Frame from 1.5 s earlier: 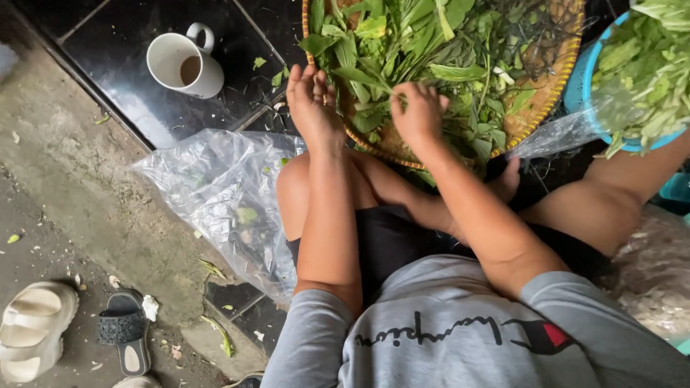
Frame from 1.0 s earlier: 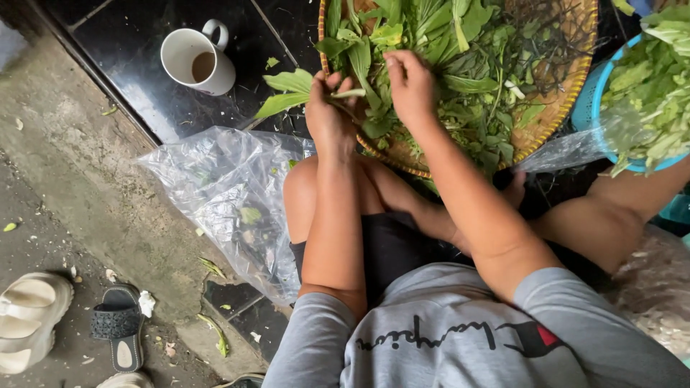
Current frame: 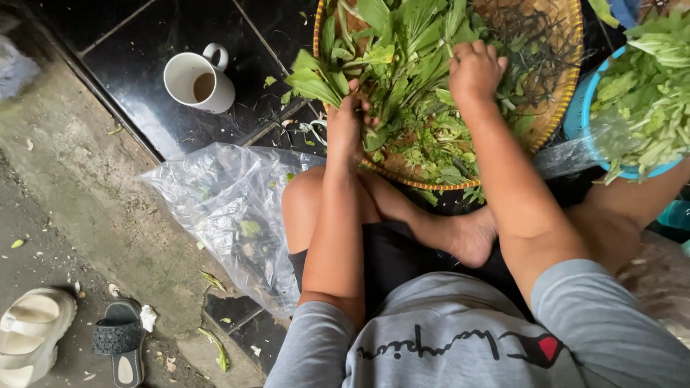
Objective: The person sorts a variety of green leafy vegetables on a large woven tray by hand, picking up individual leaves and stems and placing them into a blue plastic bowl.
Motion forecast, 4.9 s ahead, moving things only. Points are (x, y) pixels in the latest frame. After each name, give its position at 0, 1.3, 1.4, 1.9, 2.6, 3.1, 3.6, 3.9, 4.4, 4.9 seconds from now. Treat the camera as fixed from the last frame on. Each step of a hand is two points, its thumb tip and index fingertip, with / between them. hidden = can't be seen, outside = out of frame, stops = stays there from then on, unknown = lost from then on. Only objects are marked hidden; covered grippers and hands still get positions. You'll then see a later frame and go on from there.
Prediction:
bunch of broad light-green leaves: (327, 86) (316, 87) (315, 87) (376, 88) (374, 86) (382, 93) (383, 90) (357, 84) (338, 87) (305, 99)
left hand: (356, 96)/(360, 81) (349, 90)/(353, 96) (352, 90)/(356, 95) (405, 98)/(400, 107) (405, 100)/(401, 97) (418, 95)/(423, 111) (392, 100)/(403, 111) (383, 92)/(393, 88) (376, 84)/(383, 81) (338, 83)/(341, 92)
right hand: (449, 60)/(454, 49) (392, 89)/(403, 88) (402, 87)/(410, 85) (433, 153)/(427, 139) (504, 109)/(493, 106) (436, 139)/(434, 118) (438, 117)/(433, 133) (462, 89)/(452, 71) (384, 118)/(394, 86) (382, 112)/(371, 93)

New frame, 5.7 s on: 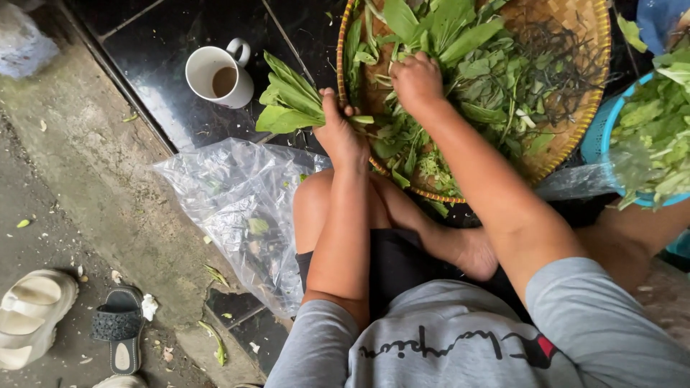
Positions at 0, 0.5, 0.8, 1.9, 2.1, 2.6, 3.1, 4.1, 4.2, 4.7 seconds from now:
bunch of broad light-green leaves: (299, 106) (381, 95) (412, 111) (373, 104) (406, 117) (408, 117) (379, 107) (397, 122) (431, 139) (416, 161)
thin black tie string: hidden hidden hidden hidden hidden hidden (558, 96) (603, 96) (530, 128) hidden
left hand: (328, 89)/(328, 94) (408, 104)/(408, 106) (441, 119)/(435, 124) (397, 105)/(398, 117) (430, 123)/(426, 137) (428, 118)/(428, 124) (409, 109)/(411, 115) (431, 137)/(426, 117) (460, 175)/(456, 159) (435, 183)/(412, 171)
right hand: (391, 82)/(392, 76) (550, 68)/(553, 64) (437, 159)/(432, 156) (480, 127)/(486, 120) (507, 123)/(503, 117) (438, 163)/(423, 150) (557, 105)/(559, 105) (612, 117)/(600, 113) (527, 137)/(527, 128) (432, 192)/(420, 193)

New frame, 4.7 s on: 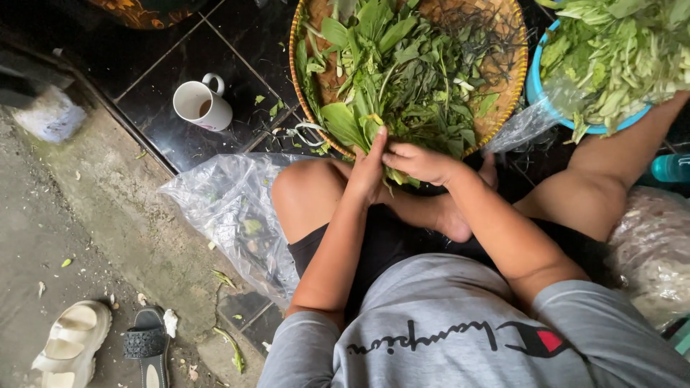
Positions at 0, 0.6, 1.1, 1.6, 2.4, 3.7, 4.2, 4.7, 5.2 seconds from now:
bunch of broad light-green leaves: (361, 129) (354, 131) (325, 166) (318, 185) (316, 184) (315, 177) (318, 180) stops
thin black tie string: hidden hidden (300, 221) (335, 204) (332, 194) (326, 197) (326, 206) (325, 204) (332, 210)
left hand: (379, 142)/(368, 145) (334, 155)/(364, 158) (325, 205)/(322, 191) (332, 208)/(325, 200) (338, 204)/(342, 201) (321, 203)/(320, 184) (320, 208)/(318, 202) (298, 219)/(301, 231) (338, 212)/(337, 204)
right hand: (378, 149)/(371, 156) (348, 159)/(347, 164) (322, 189)/(331, 196) (339, 207)/(346, 207) (335, 170)/(321, 159) (329, 197)/(325, 192) (332, 206)/(334, 201) (352, 183)/(361, 179) (339, 209)/(346, 194)

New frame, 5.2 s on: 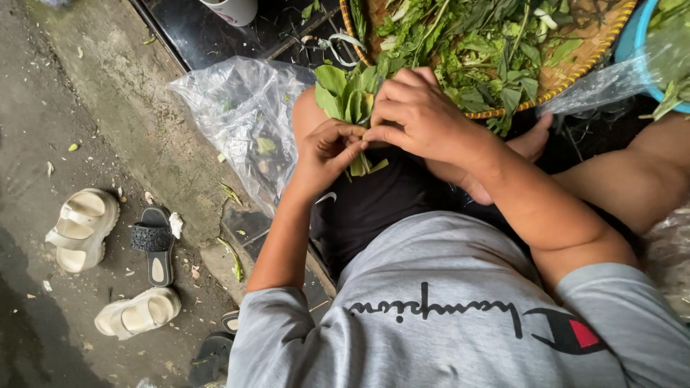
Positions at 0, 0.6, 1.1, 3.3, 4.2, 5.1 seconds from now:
bunch of broad light-green leaves: (351, 108) (349, 100) (352, 97) outside hidden outside
large bunch of dark thin-stemmed greens: (491, 24) (491, 24) (491, 24) (491, 24) outside outside
left hand: (365, 145)/(365, 135) (357, 136)/(353, 131) (357, 143)/(354, 134) outside outside (404, 7)/outside
right hand: (367, 142)/(378, 126) (360, 129)/(363, 124) (359, 128)/(355, 122) outside outside (466, 7)/outside

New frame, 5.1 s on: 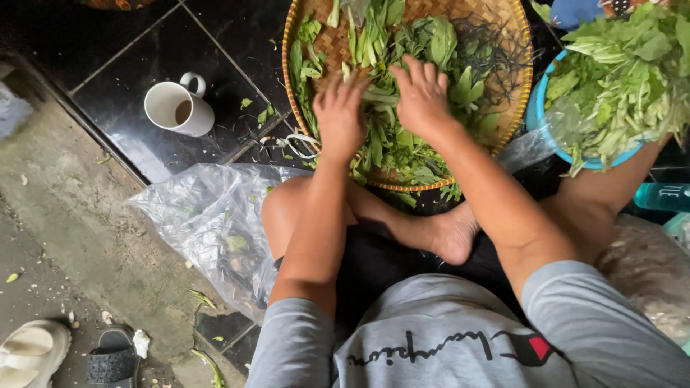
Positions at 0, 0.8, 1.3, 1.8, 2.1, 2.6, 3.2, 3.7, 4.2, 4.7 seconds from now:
pale green onion stalk: (372, 96) (293, 67) (315, 62) (309, 68) (310, 68) (307, 64) (317, 76) stops
large bunch of dark thin-stemmed greens: (426, 65) (407, 71) (407, 71) (409, 62) (426, 61) (454, 68) (445, 101) stops
thin black tie string: hidden hidden hidden hidden hidden (480, 113) (504, 140) (514, 165) (453, 163) (477, 194)
left hand: (352, 106)/(364, 81) (335, 90)/(346, 107) (338, 94)/(307, 80) (331, 94)/(300, 79) (335, 96)/(311, 80) (340, 96)/(325, 78) (393, 130)/(391, 115) (474, 175)/(466, 152) (437, 157)/(441, 160) (427, 171)/(425, 169)
right hand: (404, 103)/(397, 68) (474, 123)/(482, 106) (430, 102)/(433, 85) (387, 101)/(361, 79) (403, 85)/(381, 75) (476, 120)/(460, 79) (499, 137)/(504, 130) (511, 151)/(518, 143) (459, 135)/(450, 140) (474, 165)/(479, 147)

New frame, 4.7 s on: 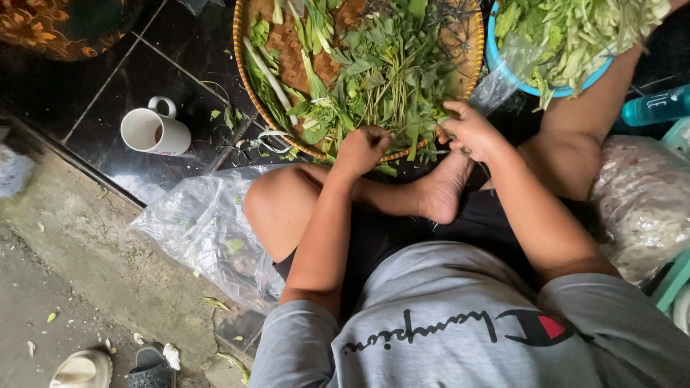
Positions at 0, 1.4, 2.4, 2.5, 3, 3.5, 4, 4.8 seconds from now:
large bunch of dark thin-stemmed greens: (392, 70) (402, 71) (401, 59) (401, 59) (401, 59) (401, 59) (387, 65) (389, 56)
thin black tie string: (442, 149) (467, 171) hidden hidden (434, 178) (434, 178) (434, 178) hidden
small bunch of thin leafy sprigs: hidden (394, 120) (369, 99) (384, 83) (350, 98) (294, 96) (315, 84) (346, 97)
left hand: (390, 138)/(390, 138) (406, 115)/(420, 118) (389, 123)/(384, 102) (390, 125)/(387, 104) (361, 109)/(368, 107) (312, 102)/(317, 91) (339, 100)/(333, 99) (372, 113)/(375, 116)
right hand: (441, 123)/(444, 106) (435, 132)/(428, 123) (420, 128)/(412, 120) (431, 115)/(421, 113) (389, 162)/(395, 136) (403, 92)/(423, 110) (415, 85)/(430, 89) (373, 101)/(403, 90)

